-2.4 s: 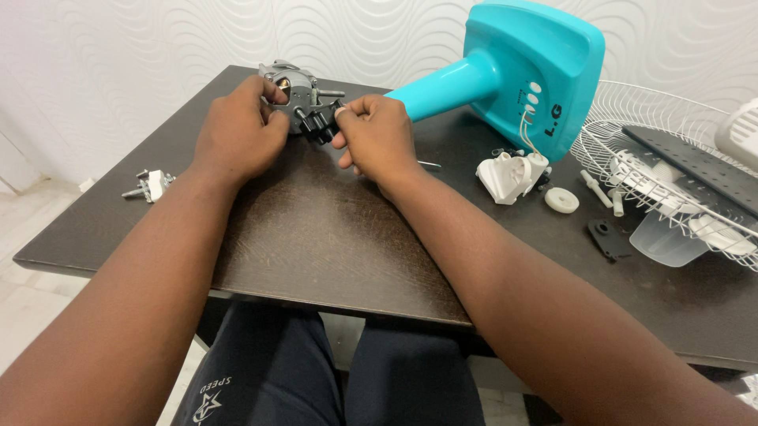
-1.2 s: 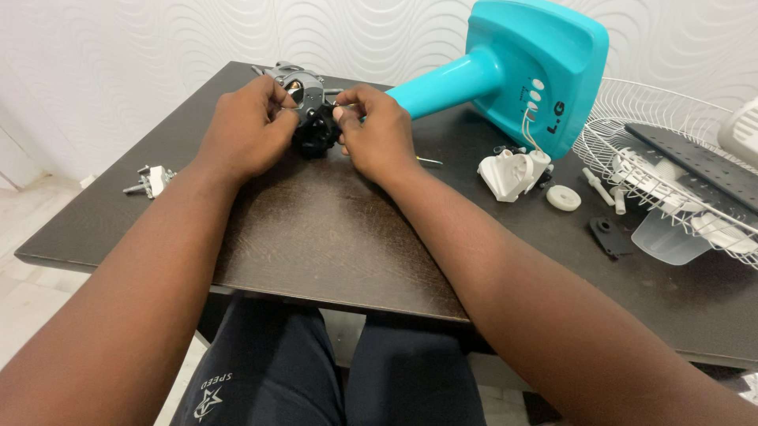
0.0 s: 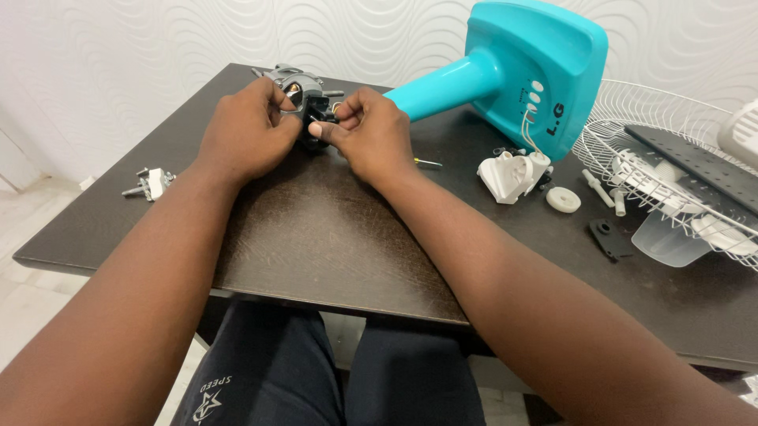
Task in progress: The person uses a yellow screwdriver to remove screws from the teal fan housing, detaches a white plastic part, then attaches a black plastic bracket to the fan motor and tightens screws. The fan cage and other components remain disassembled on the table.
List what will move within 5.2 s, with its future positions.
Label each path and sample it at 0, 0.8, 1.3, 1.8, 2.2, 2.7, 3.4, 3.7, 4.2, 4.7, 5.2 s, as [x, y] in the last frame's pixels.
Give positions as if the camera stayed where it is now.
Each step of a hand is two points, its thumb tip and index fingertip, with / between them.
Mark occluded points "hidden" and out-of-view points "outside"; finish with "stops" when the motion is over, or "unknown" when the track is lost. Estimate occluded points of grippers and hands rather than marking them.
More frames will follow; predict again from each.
black plastic bracket: [314, 118] [316, 113] [315, 114] [312, 120] [315, 118] [315, 115] [314, 110] [310, 108] [300, 112] [301, 118] [298, 121]
yellow screwdriver: [420, 162] [420, 162] [420, 162] [420, 162] [420, 162] [420, 162] [420, 162] [420, 162] [392, 154] [362, 146] [332, 138]
left hand: [294, 119]/[282, 112] [292, 119]/[283, 112] [301, 126]/[281, 110] [301, 122]/[280, 115] [301, 118]/[281, 111] [295, 124]/[285, 109] [299, 121]/[282, 113] [298, 122]/[277, 113] [283, 119]/[264, 108] [282, 115]/[268, 105] [274, 101]/[263, 94]
right hand: [313, 128]/[342, 120] [310, 134]/[338, 123] [311, 135]/[337, 124] [318, 116]/[337, 125] [320, 133]/[337, 115] [321, 128]/[337, 114] [316, 133]/[338, 123] [311, 127]/[335, 118] [356, 129]/[361, 127] [360, 154]/[371, 146] [332, 144]/[340, 134]

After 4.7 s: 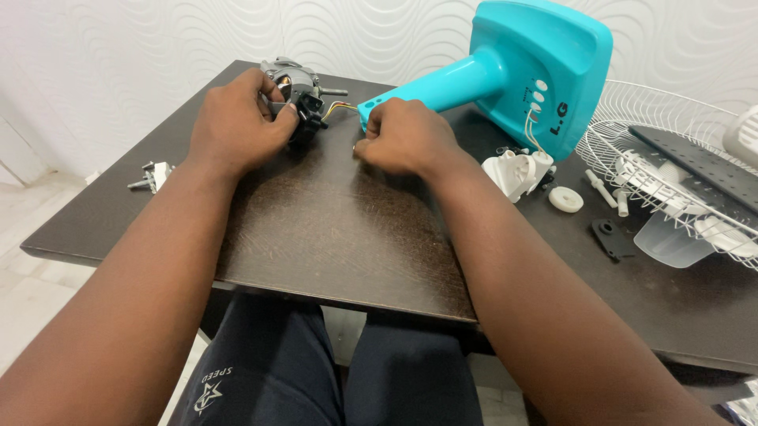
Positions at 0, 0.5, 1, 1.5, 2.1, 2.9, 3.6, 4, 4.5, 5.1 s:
yellow screwdriver: [369, 144] [338, 135] [341, 119] [331, 120] [327, 130] stops
left hand: [288, 111]/[274, 101] [280, 97]/[269, 90] [285, 117]/[278, 111] [265, 165]/[260, 162] [214, 189]/[187, 183] [165, 182]/[134, 174] [162, 190]/[162, 192] [171, 185]/[154, 190] [170, 194]/[159, 201] [195, 190]/[161, 207]
right hand: [365, 151]/[376, 144] [337, 141]/[345, 131] [322, 126]/[336, 118] [314, 126]/[329, 127] [308, 142]/[329, 145] stops

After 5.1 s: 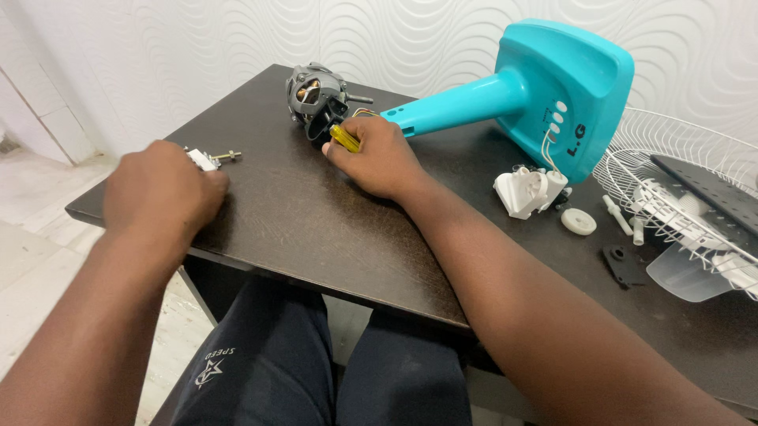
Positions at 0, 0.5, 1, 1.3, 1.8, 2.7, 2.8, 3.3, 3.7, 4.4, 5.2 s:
black plastic bracket: [326, 121] [326, 121] [326, 121] [326, 121] [338, 112] [342, 104] [344, 103] [345, 107] [347, 117] [353, 121] [352, 123]
grey metal fan motor: [315, 91] [315, 91] [315, 91] [315, 91] [329, 86] [335, 86] [336, 85] [336, 87] [339, 88] [347, 92] [350, 93]
yellow screwdriver: [345, 138] [346, 139] [348, 141] [372, 116] [402, 108] [400, 109] [399, 109] [394, 112] [393, 111] [400, 109] [404, 108]
left hand: [218, 182]/[185, 195] [279, 190]/[255, 199] [323, 168]/[299, 168] [343, 134]/[323, 128] [351, 132]/[317, 93] [354, 117]/[319, 99] [354, 117]/[318, 100] [359, 125]/[319, 100] [354, 162]/[327, 98] [358, 156]/[335, 105] [360, 160]/[338, 109]
right hand: [326, 150]/[345, 155] [325, 152]/[340, 152] [324, 153]/[332, 164] [343, 121]/[342, 129] [369, 111]/[369, 107] [362, 111]/[365, 109] [359, 111]/[362, 107] [357, 113]/[359, 113] [359, 114]/[361, 111] [363, 115]/[367, 110] [362, 114]/[375, 117]

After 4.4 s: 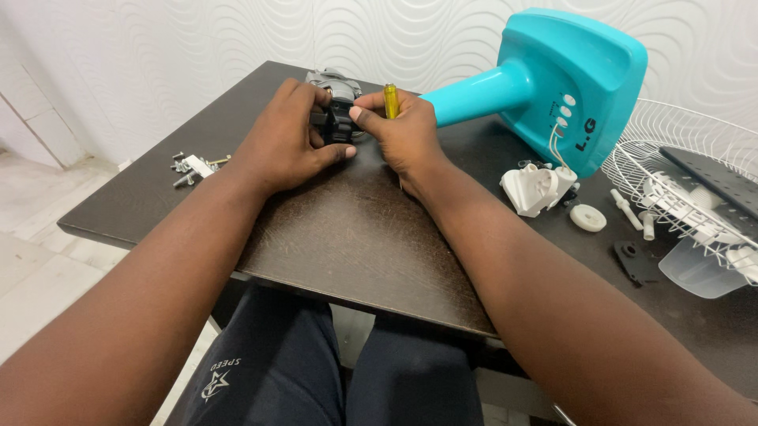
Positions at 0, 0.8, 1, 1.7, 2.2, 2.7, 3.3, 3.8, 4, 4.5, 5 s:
yellow screwdriver: [391, 104] [395, 103] [394, 104] [395, 100] [399, 101] [401, 102] stops
left hand: [349, 155]/[323, 102] [351, 159]/[326, 106] [353, 157]/[325, 104] [364, 162]/[326, 110] [370, 159]/[330, 101] [363, 159]/[333, 103] [363, 163]/[337, 104] [366, 163]/[338, 103] [366, 163]/[339, 101] [364, 163]/[336, 111] [361, 156]/[334, 106]
right hand: [352, 112]/[356, 106] [351, 111]/[366, 113] [347, 101]/[359, 109] [359, 107]/[363, 108] [358, 110]/[367, 110] stops

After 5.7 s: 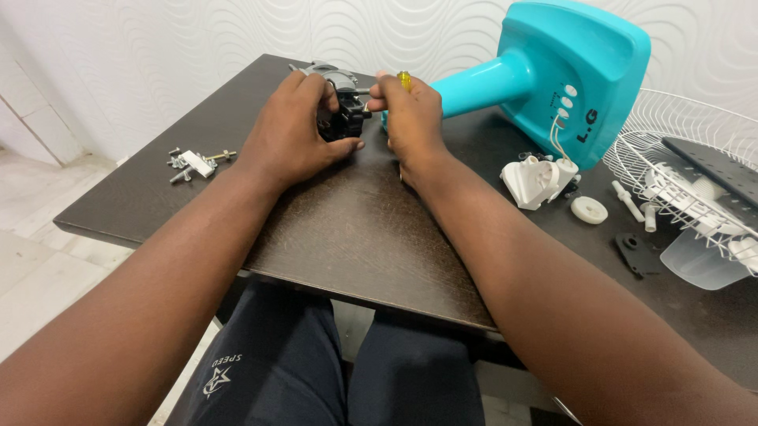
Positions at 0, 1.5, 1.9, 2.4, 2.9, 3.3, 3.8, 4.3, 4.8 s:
black plastic bracket: [345, 118] [314, 103] stops
grey metal fan motor: [333, 80] [296, 71] [296, 71] [294, 70] [296, 70] stops
yellow screwdriver: [404, 84] [372, 95] [366, 96] [369, 100] [363, 98] stops
left hand: [356, 149]/[327, 109] [336, 130]/[286, 83] [337, 130]/[288, 82] [336, 129]/[286, 81] [338, 128]/[285, 73] [336, 125]/[287, 71] stops
right hand: [384, 78]/[376, 96] [366, 101]/[365, 88] [350, 79]/[356, 84] [356, 98]/[374, 102] [359, 97]/[375, 119] [349, 91]/[368, 105] [347, 97]/[364, 107] [351, 99]/[368, 109] [348, 107]/[365, 97]

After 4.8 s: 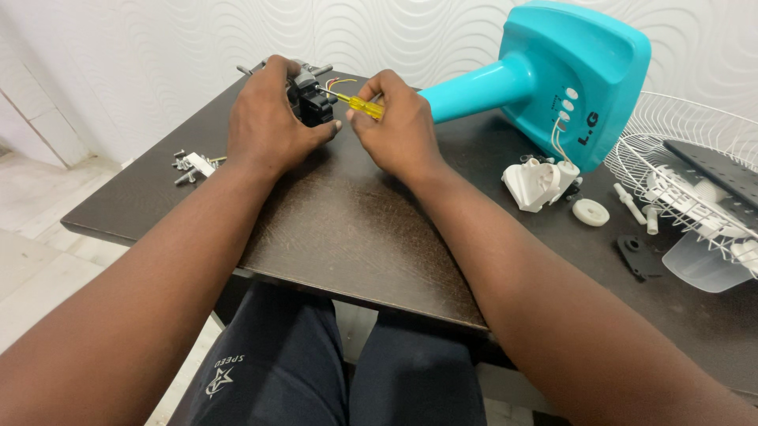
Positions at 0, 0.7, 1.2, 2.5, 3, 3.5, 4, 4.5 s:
left hand: [335, 128]/[291, 72] [336, 128]/[291, 71] [338, 129]/[293, 72] [338, 130]/[294, 72] [339, 129]/[295, 73] [338, 129]/[295, 72] [338, 129]/[295, 73] [348, 139]/[298, 73]
right hand: [348, 109]/[365, 99] [346, 109]/[370, 100] [344, 99]/[367, 93] [346, 104]/[370, 109] [343, 101]/[368, 99] [346, 112]/[366, 105] [340, 101]/[363, 107] [347, 97]/[367, 122]

